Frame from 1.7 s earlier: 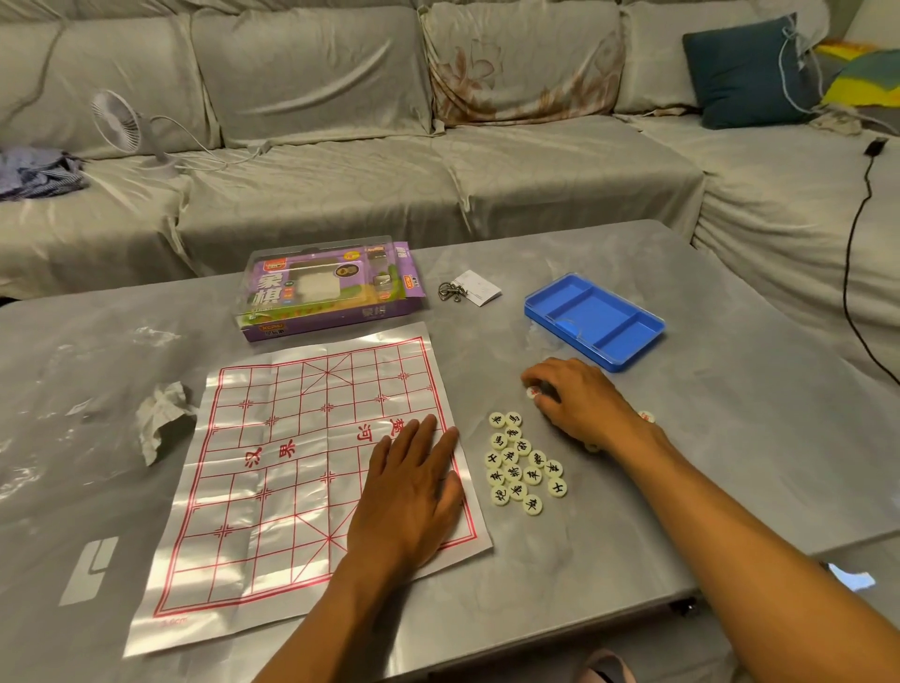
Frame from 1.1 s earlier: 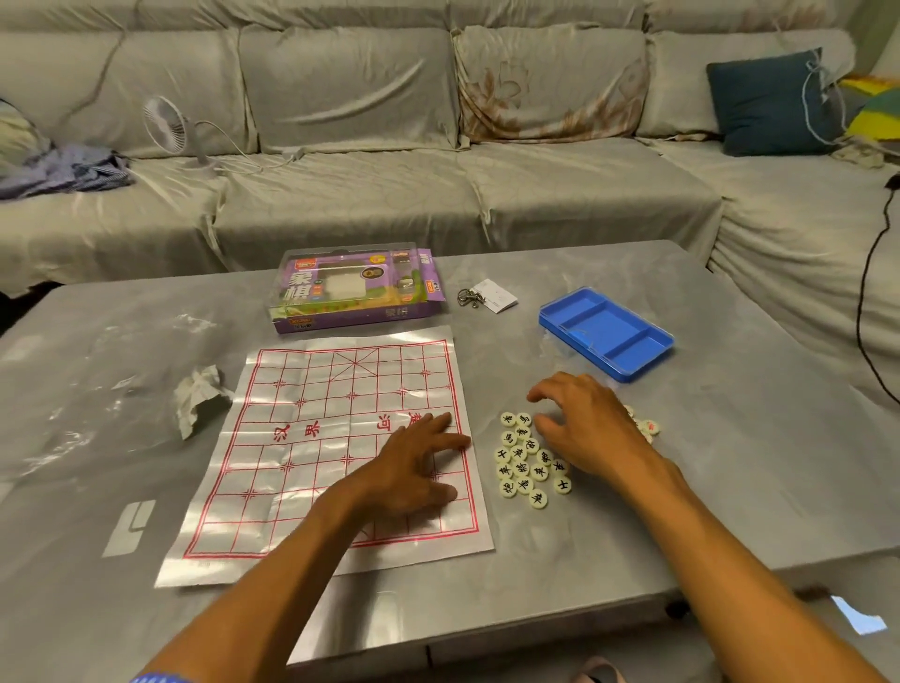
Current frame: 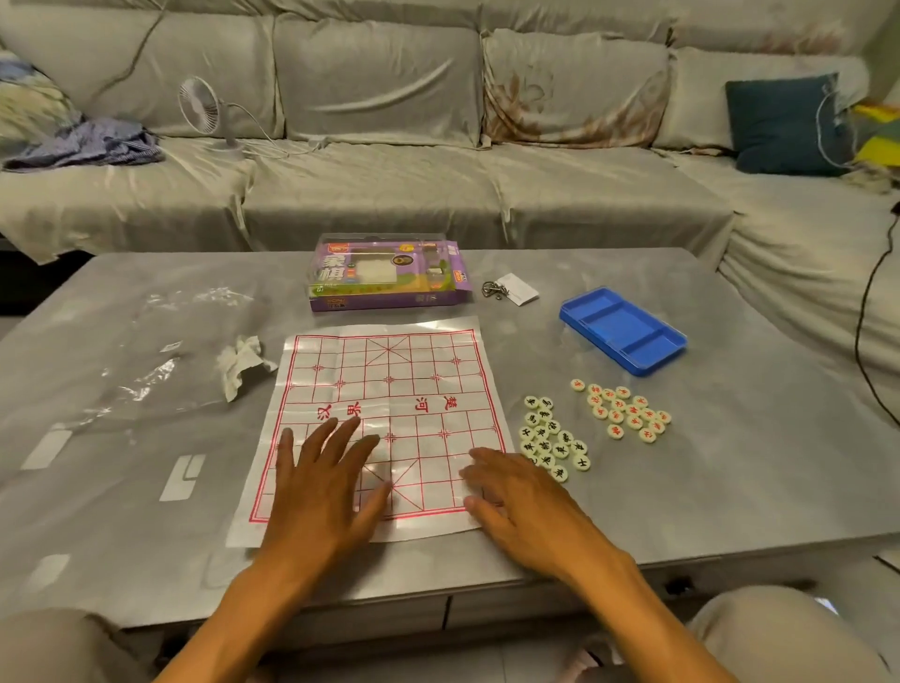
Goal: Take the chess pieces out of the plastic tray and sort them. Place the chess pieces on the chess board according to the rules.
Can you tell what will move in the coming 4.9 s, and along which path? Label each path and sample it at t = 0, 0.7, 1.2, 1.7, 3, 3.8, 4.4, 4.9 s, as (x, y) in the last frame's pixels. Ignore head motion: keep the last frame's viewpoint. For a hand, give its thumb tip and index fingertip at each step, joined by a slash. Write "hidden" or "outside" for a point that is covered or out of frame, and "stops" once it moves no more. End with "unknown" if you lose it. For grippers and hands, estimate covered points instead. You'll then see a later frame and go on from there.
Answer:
black-character chess piece: (558, 473) (558, 473) (558, 473) (570, 473) (500, 441) hidden hidden hidden
left hand: (397, 478)/(382, 440) (557, 452)/(556, 450) (408, 465)/(407, 459) (551, 440)/(542, 429) (452, 445)/(445, 439) (523, 437)/(515, 428) (567, 439)/(565, 432) (454, 448)/(452, 432)
right hand: (468, 489)/(458, 460) (581, 459)/(581, 457) (472, 473)/(472, 468) (559, 461)/(563, 456) (492, 438)/(492, 429) (569, 436)/(570, 417) (568, 431)/(562, 425) (509, 426)/(512, 410)

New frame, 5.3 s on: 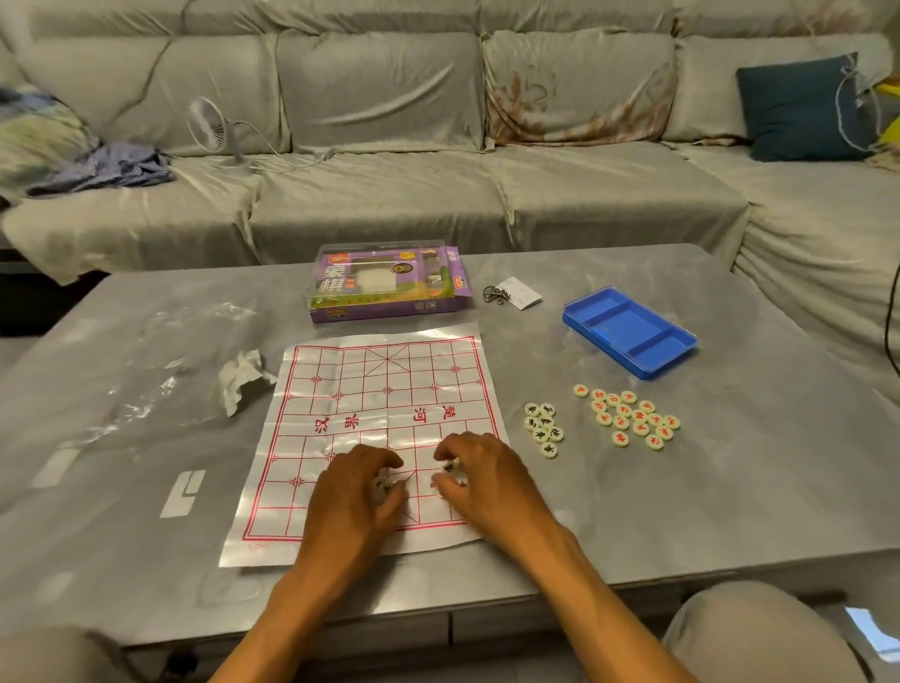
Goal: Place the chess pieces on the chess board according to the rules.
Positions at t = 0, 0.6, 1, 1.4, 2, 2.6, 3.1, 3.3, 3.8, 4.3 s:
black-character chess piece: (546, 421) (546, 421) (546, 421) (546, 421) (546, 421) (560, 433) (572, 444) (573, 433) (526, 437) (472, 442)
left hand: (414, 479)/(406, 463) (566, 451)/(559, 421) (551, 449)/(545, 435) (539, 437)/(537, 420) (427, 461)/(425, 442) (547, 430)/(542, 404) (527, 417)/(531, 399) (537, 402)/(542, 381) (500, 411)/(499, 393) (400, 468)/(403, 447)
right hand: (444, 457)/(441, 438) (559, 442)/(553, 428) (558, 439)/(561, 428) (542, 445)/(539, 437) (463, 466)/(460, 455) (543, 439)/(531, 420) (566, 435)/(566, 410) (566, 428)/(566, 406) (547, 420)/(538, 415) (461, 443)/(459, 437)

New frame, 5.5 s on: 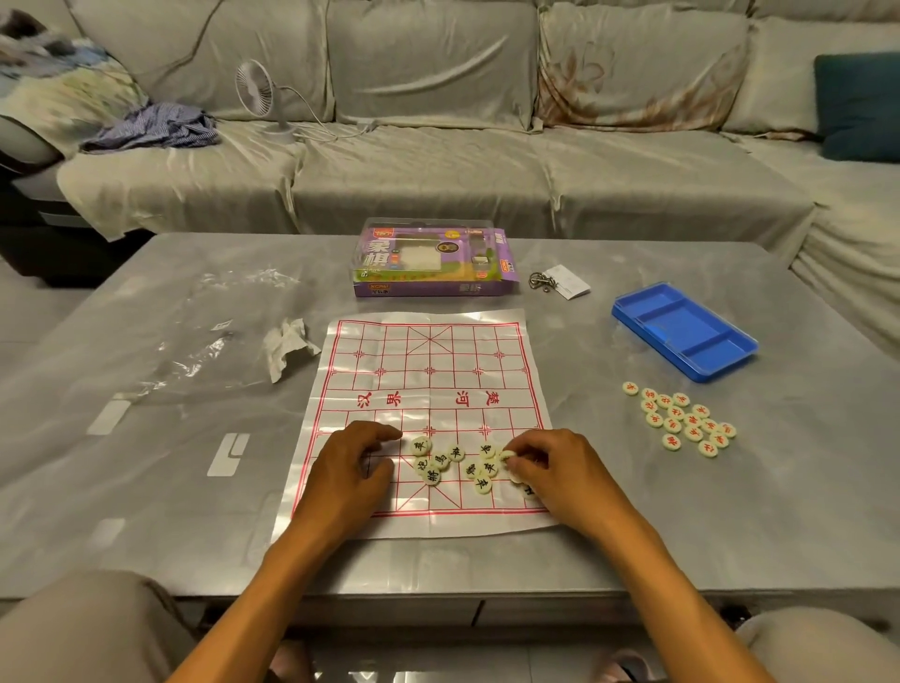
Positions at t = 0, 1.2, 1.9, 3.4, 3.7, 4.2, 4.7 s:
left hand: (390, 459)/(400, 434) (393, 457)/(402, 436) (404, 464)/(425, 451) (391, 467)/(382, 412) (394, 471)/(382, 416) (597, 409)/(612, 373) (632, 398)/(630, 390)
right hand: (507, 454)/(501, 448) (544, 487)/(554, 471) (542, 484)/(540, 466) (531, 473)/(537, 418) (534, 474)/(538, 424) (709, 436)/(708, 420) (699, 446)/(687, 430)

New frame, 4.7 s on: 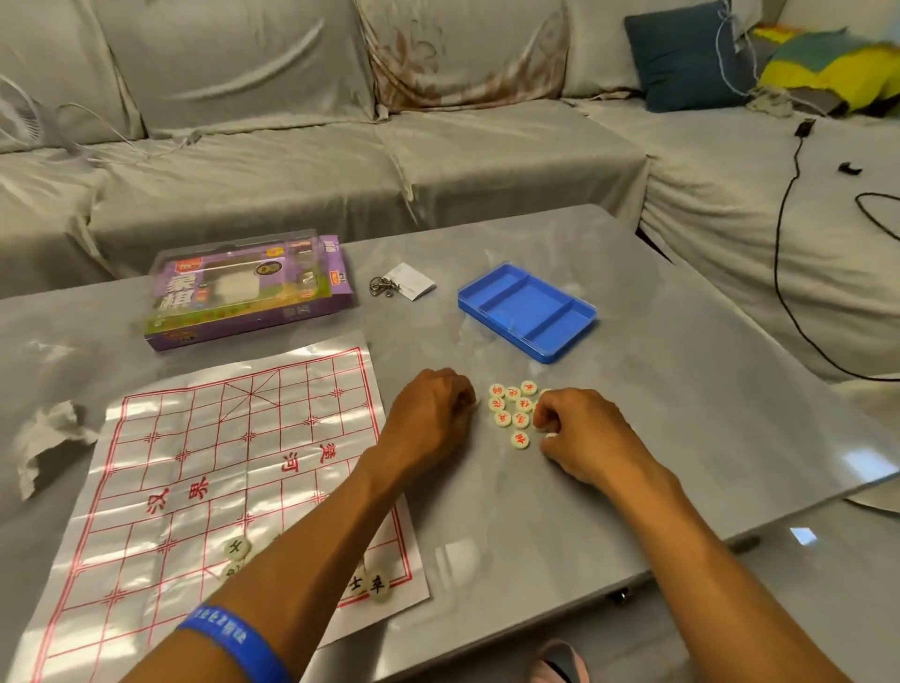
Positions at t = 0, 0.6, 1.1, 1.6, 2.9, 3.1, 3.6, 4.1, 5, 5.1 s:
left hand: (475, 400)/(475, 391) (495, 398)/(499, 388) (500, 407)/(513, 394) (496, 422)/(505, 408) (490, 447)/(504, 428) (483, 441)/(493, 421) (423, 433)/(431, 412) (275, 430)/(282, 407) (195, 451)/(193, 433) (199, 451)/(198, 429)
right hand: (546, 436)/(533, 421) (502, 428)/(505, 414) (510, 422)/(510, 407) (508, 407)/(511, 389) (505, 409)/(505, 397) (506, 409)/(504, 398) (444, 396)/(444, 379) (282, 428)/(279, 415) (328, 421)/(330, 388) (333, 420)/(334, 384)

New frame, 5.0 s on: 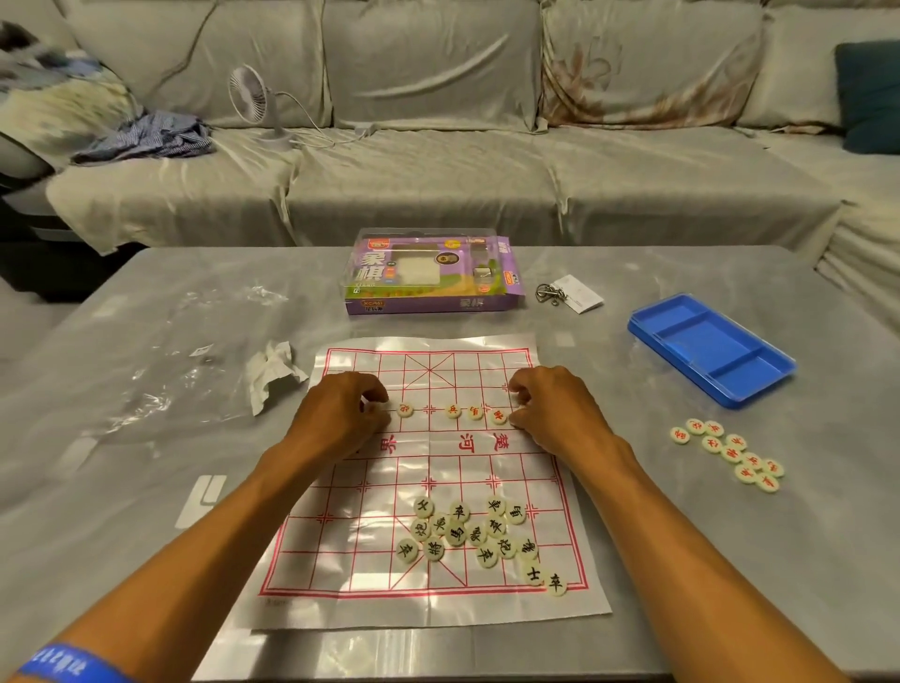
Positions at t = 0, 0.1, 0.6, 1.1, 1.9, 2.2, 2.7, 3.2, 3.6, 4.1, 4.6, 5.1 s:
left hand: (390, 410)/(389, 394) (394, 411)/(394, 391) (575, 440)/(578, 419) (700, 449)/(698, 434) (709, 429)/(711, 416) (699, 434)/(700, 416) (723, 440)/(720, 422) (719, 443)/(713, 424) (677, 446)/(680, 433) (538, 388)/(544, 373) (461, 377)/(462, 359) (409, 372)/(399, 357)
right hand: (506, 413)/(508, 382) (512, 414)/(514, 379) (709, 434)/(705, 411) (778, 475)/(767, 452) (749, 456)/(750, 442) (749, 462)/(752, 451) (778, 487)/(776, 476) (751, 479)/(751, 464) (721, 460)/(712, 449) (567, 405)/(559, 380) (480, 380)/(486, 368) (447, 396)/(462, 391)

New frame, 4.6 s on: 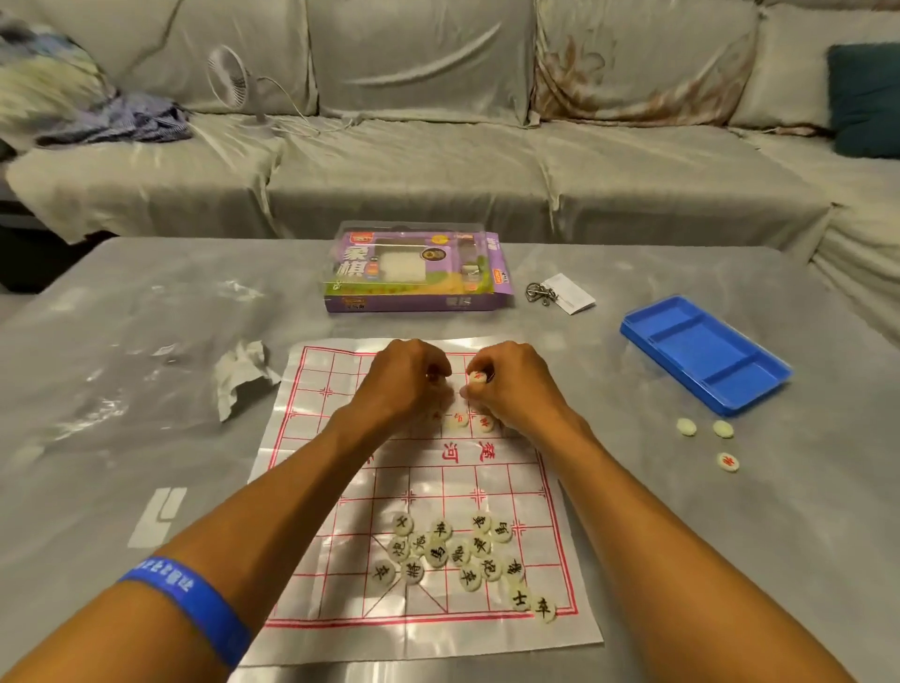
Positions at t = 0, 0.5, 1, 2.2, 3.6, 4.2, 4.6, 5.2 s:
left hand: (444, 381)/(445, 362) (389, 376)/(379, 360) (362, 384)/(349, 375) (426, 412)/(420, 392) (697, 426)/(684, 428) (694, 437)/(681, 422) stops
right hand: (465, 384)/(471, 372) (429, 402)/(446, 396) (380, 431)/(403, 407) (662, 397)/(657, 397) (710, 437)/(719, 417) (719, 440)/(728, 422) (705, 434)/(710, 427) (725, 464)/(723, 446)

